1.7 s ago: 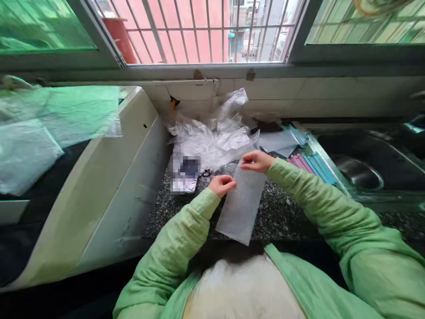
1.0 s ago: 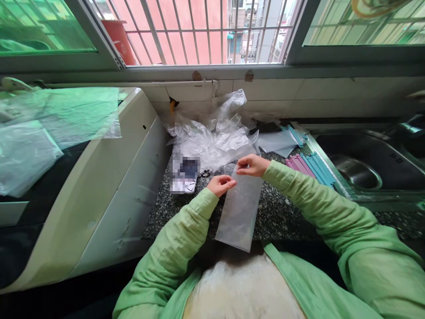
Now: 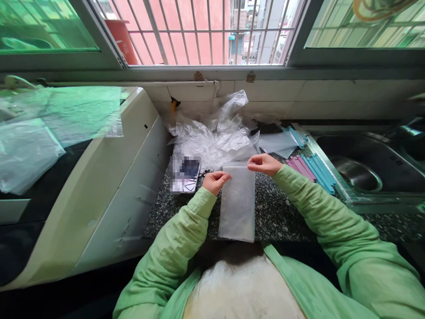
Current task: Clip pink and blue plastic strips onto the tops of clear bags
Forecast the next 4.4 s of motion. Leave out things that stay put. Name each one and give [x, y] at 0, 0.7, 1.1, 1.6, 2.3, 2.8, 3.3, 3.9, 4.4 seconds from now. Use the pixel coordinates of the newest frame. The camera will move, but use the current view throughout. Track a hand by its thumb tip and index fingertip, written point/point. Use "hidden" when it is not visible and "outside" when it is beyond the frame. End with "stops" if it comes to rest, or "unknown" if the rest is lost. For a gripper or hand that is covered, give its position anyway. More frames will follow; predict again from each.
blue plastic sealing clip: hidden hidden hidden hidden hidden [322, 173] [322, 173] [292, 157] [238, 173]
right hand: [246, 168]/[248, 169] [247, 169]/[251, 170] [242, 173]/[247, 173] [244, 172]/[247, 173] [249, 177]/[251, 180] [326, 170]/[325, 170] [317, 175]/[321, 176] [293, 161]/[294, 161] [246, 176]/[246, 174]

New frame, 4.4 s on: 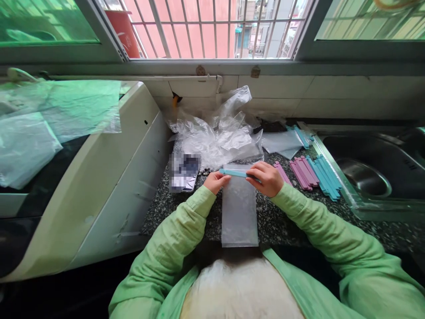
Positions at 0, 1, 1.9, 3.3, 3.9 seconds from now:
frosted rectangular zip bag: [239, 206] [231, 210] [230, 210] [229, 206] [228, 205]
blue plastic sealing clip: [238, 174] [240, 178] [239, 178] [261, 174] [265, 174]
left hand: [234, 176]/[229, 181] [232, 168]/[235, 180] [229, 166]/[234, 179] [224, 164]/[227, 175] [222, 163]/[226, 174]
right hand: [246, 177]/[246, 175] [247, 184]/[247, 180] [246, 183]/[247, 180] [271, 175]/[272, 172] [283, 174]/[282, 170]

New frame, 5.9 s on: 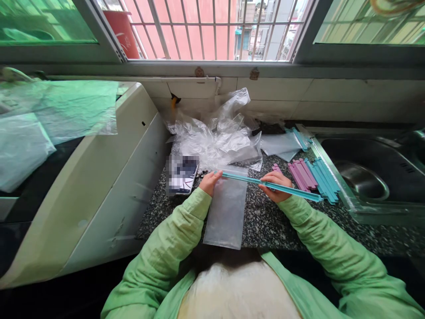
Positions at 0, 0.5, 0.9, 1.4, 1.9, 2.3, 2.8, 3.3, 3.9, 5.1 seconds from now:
blue plastic sealing clip: [262, 183] [273, 171] [259, 181] [259, 184] [258, 182] [255, 180] [250, 179] [237, 178] [233, 177] [232, 178]
left hand: [225, 169]/[225, 178] [229, 179]/[227, 179] [231, 180]/[230, 180] [232, 179]/[229, 181] [231, 178]/[223, 182] [229, 176]/[223, 180] [231, 177]/[225, 179] [232, 179]/[226, 180] stops
right hand: [260, 184]/[260, 181] [269, 172]/[271, 170] [258, 182]/[259, 180] [257, 185]/[257, 183] [257, 186]/[257, 181] [259, 184]/[257, 178] [256, 184]/[257, 179] [255, 185]/[251, 180] [254, 185]/[250, 179] [254, 186]/[247, 179]

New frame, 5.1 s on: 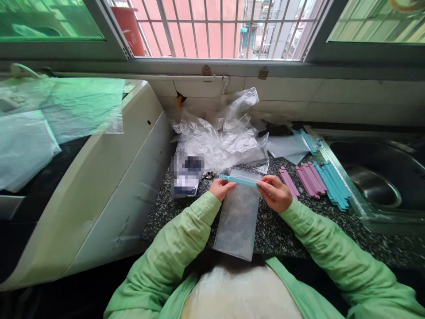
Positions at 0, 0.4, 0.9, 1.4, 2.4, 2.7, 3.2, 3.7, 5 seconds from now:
blue plastic sealing clip: [239, 181] [239, 181] [240, 181] [241, 182] [248, 180] stops
left hand: [240, 183]/[237, 183] [241, 184]/[237, 183] [241, 185]/[237, 185] [236, 179]/[227, 189] [238, 180]/[233, 179] [237, 180]/[233, 178] [236, 180]/[233, 180] [236, 179]/[232, 180] [240, 182]/[232, 185]

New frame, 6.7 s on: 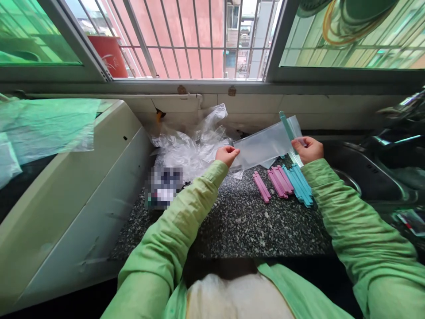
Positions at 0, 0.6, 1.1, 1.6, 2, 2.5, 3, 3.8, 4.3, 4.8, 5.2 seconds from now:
blue plastic sealing clip: [289, 131] [279, 144] stops
small clear plastic bag: hidden hidden hidden hidden [217, 139] [218, 138] [220, 141] [213, 148] [220, 178] [215, 190] [213, 196]
left hand: [240, 150]/[238, 154] [245, 145]/[243, 146] [240, 143]/[237, 142] [206, 146]/[201, 146] [202, 149]/[202, 149] [203, 142]/[203, 144] [200, 134]/[196, 135] [200, 133]/[199, 137] [217, 180]/[215, 185] [204, 177]/[204, 177] [207, 180]/[203, 184]
right hand: [290, 140]/[293, 142] [282, 148]/[284, 142] [281, 143]/[283, 140] [231, 132]/[231, 131] [223, 126]/[223, 128] [237, 116]/[237, 119] [239, 131]/[238, 134] [222, 137]/[222, 139] [222, 178]/[224, 181] [230, 189]/[232, 194] [228, 194]/[230, 198]

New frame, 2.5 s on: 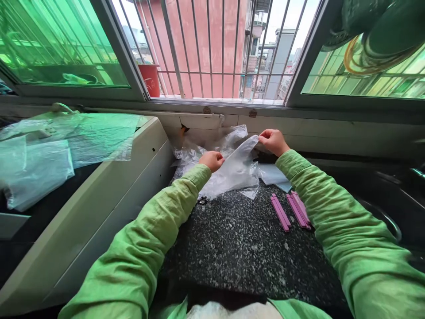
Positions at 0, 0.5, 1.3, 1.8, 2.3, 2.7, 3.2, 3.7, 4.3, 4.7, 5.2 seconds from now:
small clear plastic bag: [238, 156] [238, 158] [233, 166] [238, 198] [233, 209] [231, 216] [234, 213] [236, 218] [241, 221] [240, 227] [239, 226]
left hand: [223, 159]/[222, 160] [219, 150]/[215, 150] [222, 151]/[220, 154] [236, 199]/[232, 203] [223, 195]/[222, 195] [225, 199]/[221, 201] [224, 199]/[221, 203] [227, 206]/[223, 209] [234, 217]/[227, 218] [237, 223]/[229, 225] [238, 222]/[230, 224]
right hand: [258, 137]/[257, 139] [258, 151]/[257, 152] [244, 157]/[243, 159] [241, 197]/[242, 200] [249, 211]/[250, 216] [246, 215]/[248, 220] [249, 211]/[251, 217] [251, 211]/[254, 216] [252, 207]/[254, 211] [249, 212]/[251, 215] [248, 209]/[248, 213]

